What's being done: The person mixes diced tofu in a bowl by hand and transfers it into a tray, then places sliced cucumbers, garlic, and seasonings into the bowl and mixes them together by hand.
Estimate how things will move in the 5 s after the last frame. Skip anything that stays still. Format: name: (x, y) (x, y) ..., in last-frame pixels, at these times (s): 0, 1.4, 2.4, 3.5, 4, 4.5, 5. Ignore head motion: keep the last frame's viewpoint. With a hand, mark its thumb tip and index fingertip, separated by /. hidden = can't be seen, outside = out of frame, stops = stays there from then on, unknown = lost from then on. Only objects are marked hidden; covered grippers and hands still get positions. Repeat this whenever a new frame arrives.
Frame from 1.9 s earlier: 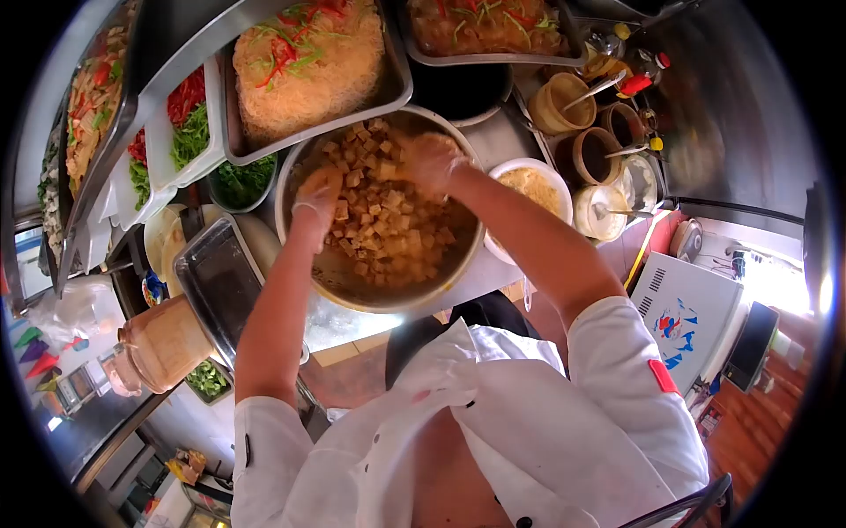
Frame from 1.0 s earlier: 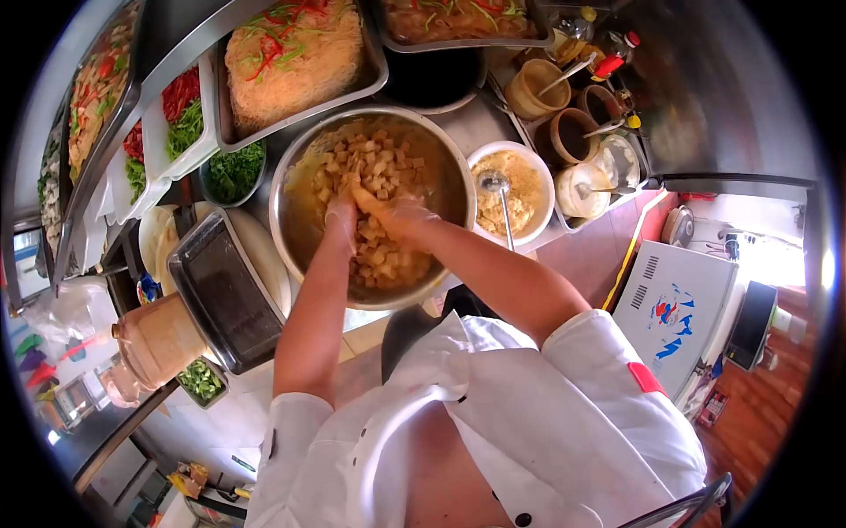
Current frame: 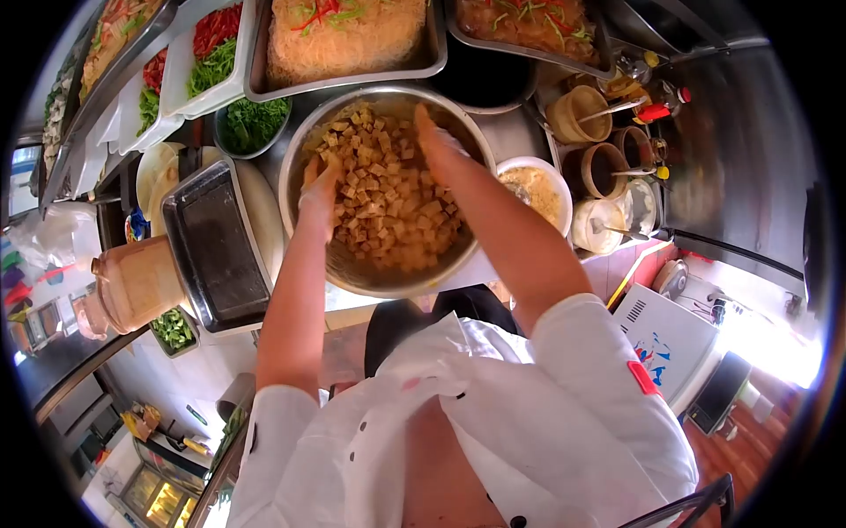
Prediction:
diced tofu: (389, 191) (371, 188) (383, 208) (406, 199) (402, 196) (396, 199) (391, 197)
left hand: (335, 156)/(326, 158) (380, 189)/(406, 188) (316, 187)/(356, 179) (350, 160)/(381, 142) (330, 165)/(362, 154) (324, 202)/(338, 186) (294, 237)/(295, 215)
right hand: (405, 116)/(413, 131) (380, 159)/(396, 148) (391, 185)/(397, 166) (398, 242)/(392, 226) (431, 201)/(413, 177) (435, 192)/(401, 152) (446, 175)/(456, 138)

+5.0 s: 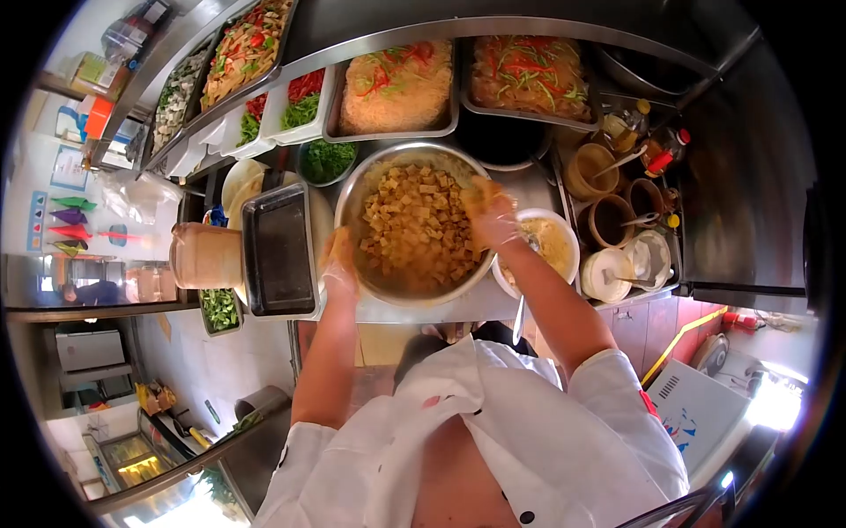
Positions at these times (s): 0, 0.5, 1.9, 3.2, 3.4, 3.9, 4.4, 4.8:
large steel mixing bowl: (416, 223) (409, 226) (207, 249) (189, 254) (192, 254) (208, 252) (197, 247) (193, 245)
diced tofu: (418, 227) (405, 234) (228, 250) (202, 263) (202, 267) (213, 270) (208, 265) (213, 261)
left hand: (338, 235)/(343, 225) (337, 262)/(334, 254) (181, 288)/(166, 266) (166, 308)/(166, 315) (168, 306)/(165, 313) (179, 301)/(177, 301) (169, 302)/(167, 304) (169, 301)/(167, 306)
right hand: (462, 214)/(472, 186) (468, 211)/(483, 191) (300, 265)/(313, 251) (263, 252)/(269, 234) (267, 240)/(280, 219) (261, 261)/(284, 229) (273, 269)/(272, 242) (280, 290)/(278, 266)

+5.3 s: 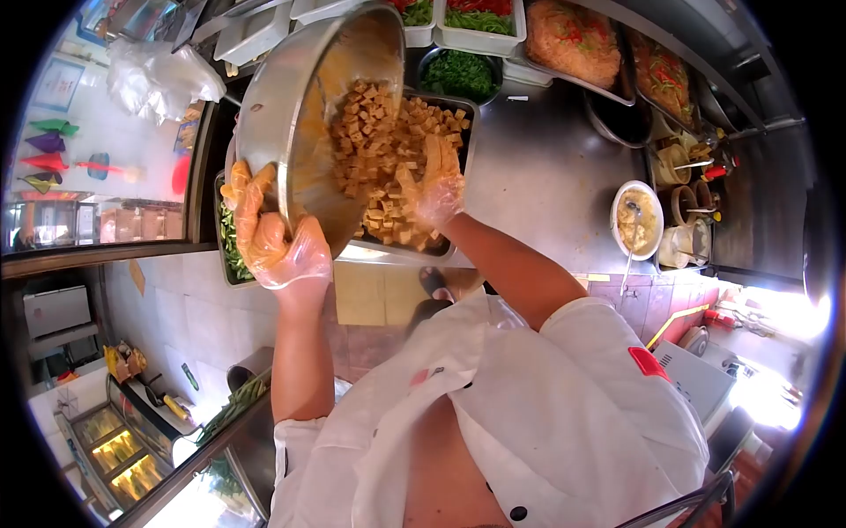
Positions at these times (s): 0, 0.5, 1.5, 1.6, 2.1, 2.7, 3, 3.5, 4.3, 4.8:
large steel mixing bowl: (324, 125) (339, 136) (325, 150) (331, 152) (311, 155) (318, 145) (319, 145) (329, 128) (338, 109) (343, 122)
diced tofu: (394, 162) (405, 170) (419, 174) (420, 177) (415, 175) (429, 238) stops
left hand: (290, 216)/(291, 210) (296, 230)/(299, 228) (292, 248)/(292, 251) (293, 250)/(291, 257) (276, 252)/(275, 264) (248, 239)/(245, 235) (232, 234)/(233, 220) (238, 212)/(228, 174) (244, 197)/(227, 164) (246, 206)/(240, 163)
right hand: (402, 171)/(435, 136) (384, 187)/(414, 141) (397, 178)/(433, 143) (389, 178)/(427, 138) (401, 205)/(406, 172) (289, 173)/(261, 163) (310, 75)/(291, 66) (265, 125)/(266, 115) (268, 209)/(274, 200) (330, 145)/(331, 142)

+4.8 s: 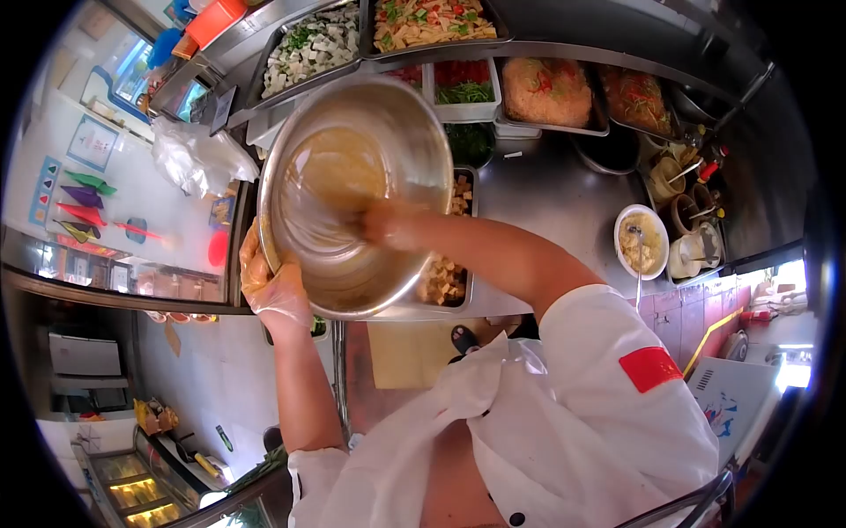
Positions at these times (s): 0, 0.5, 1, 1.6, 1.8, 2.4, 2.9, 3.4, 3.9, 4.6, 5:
large steel mixing bowl: (354, 195) (349, 192) (350, 187) (348, 194) (354, 193) (352, 218) (365, 200) (341, 191) (311, 254) (355, 251) (555, 232)
left hand: (289, 258)/(283, 226) (288, 260)/(284, 233) (286, 254)/(282, 236) (290, 258)/(285, 235) (295, 253)/(288, 229) (299, 296)/(290, 307) (322, 289)/(318, 287) (314, 286)/(304, 277) (290, 338)/(288, 343) (311, 318)/(301, 298) (499, 247)/(497, 241)
right hand: (351, 217)/(351, 214) (350, 173)/(341, 158) (332, 130)/(333, 122) (359, 197)/(357, 190) (337, 228)/(335, 218) (399, 154)/(389, 158) (379, 219)/(373, 237) (407, 210)/(387, 225) (426, 150)/(397, 171) (489, 113)/(458, 121) (540, 250)/(533, 235)

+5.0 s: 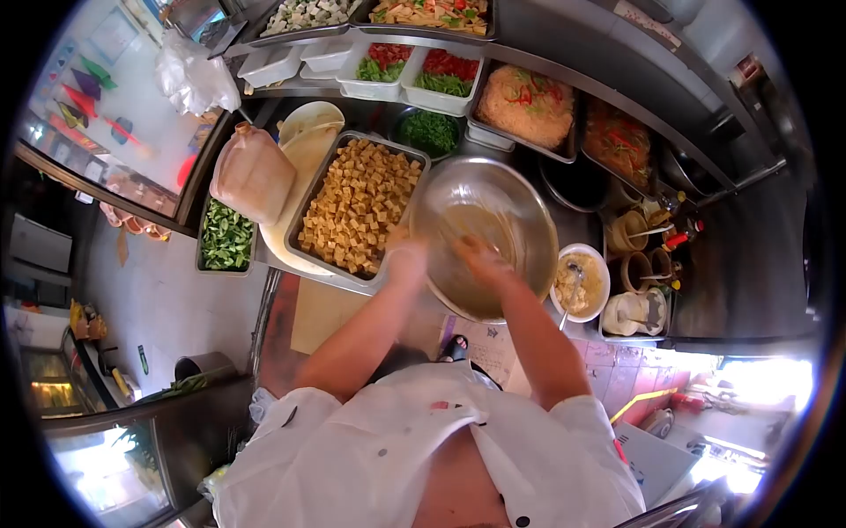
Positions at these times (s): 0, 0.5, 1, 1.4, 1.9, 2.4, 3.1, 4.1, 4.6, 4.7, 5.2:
rectangular metal tray: (358, 207) (358, 207) (358, 207) (342, 197) (324, 210) (380, 191) (594, 74) (577, 56) stops
rectangular metal tray: (227, 232) (227, 232) (227, 232) (227, 232) (227, 232) (227, 232) (227, 232) (227, 232) (231, 224) (229, 224) (226, 286)
diced tofu: (358, 207) (358, 207) (358, 207) (338, 196) (322, 207) (384, 188) (596, 73) (578, 55) stops
sliced cucumbers: (227, 234) (227, 234) (227, 234) (227, 234) (227, 234) (227, 234) (227, 234) (227, 234) (230, 223) (228, 223) (226, 284)
left hand: (422, 235)/(423, 229) (376, 235)/(378, 232) (285, 227)/(291, 233) (319, 252)/(316, 261) (294, 266)/(289, 273) (299, 255)/(296, 269) (565, 94)/(564, 106) (299, 259)/(302, 257) (227, 268)/(233, 271) (225, 265)/(231, 268) (228, 333)/(229, 330)
right hand: (462, 250)/(461, 235) (478, 293)/(474, 279) (482, 289)/(461, 278) (470, 280)/(474, 260) (467, 285)/(479, 260) (481, 290)/(482, 263) (483, 299)/(479, 292) (478, 288)/(483, 268) (455, 259)/(465, 248) (458, 254)/(472, 241) (478, 266)/(488, 254)

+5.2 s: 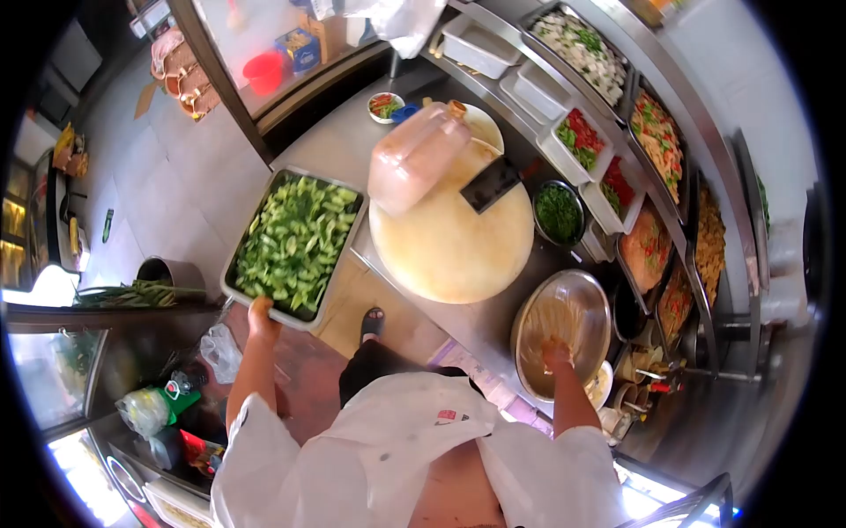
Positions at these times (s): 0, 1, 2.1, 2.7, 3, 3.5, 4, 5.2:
large steel mixing bowl: (562, 335) (562, 335) (562, 335) (562, 335) (562, 335) (560, 328) (551, 321) (560, 327)
rectangular metal tray: (295, 247) (553, 343) (536, 279) (471, 242) (481, 242) stops
sliced cucumbers: (296, 244) (572, 350) (579, 344) (565, 330) (582, 340) (562, 329) (555, 329) (555, 329)
metal ladle: (586, 396) (586, 396) (586, 396) (586, 396) (586, 396) (586, 396) (586, 396) (601, 403)
left hand: (269, 299)/(270, 295) (568, 343)/(554, 336) (500, 318)/(495, 316) (443, 292)/(438, 301) (510, 310)/(506, 317) (564, 340)/(567, 329) (510, 345)/(504, 348) (514, 351)/(506, 350)
right hand: (539, 347)/(547, 339) (579, 343)/(565, 340) (561, 350)/(583, 335) (549, 363)/(545, 339) (610, 337)/(602, 334) (571, 351)/(581, 339) (595, 416)/(593, 408) (586, 424)/(588, 417)

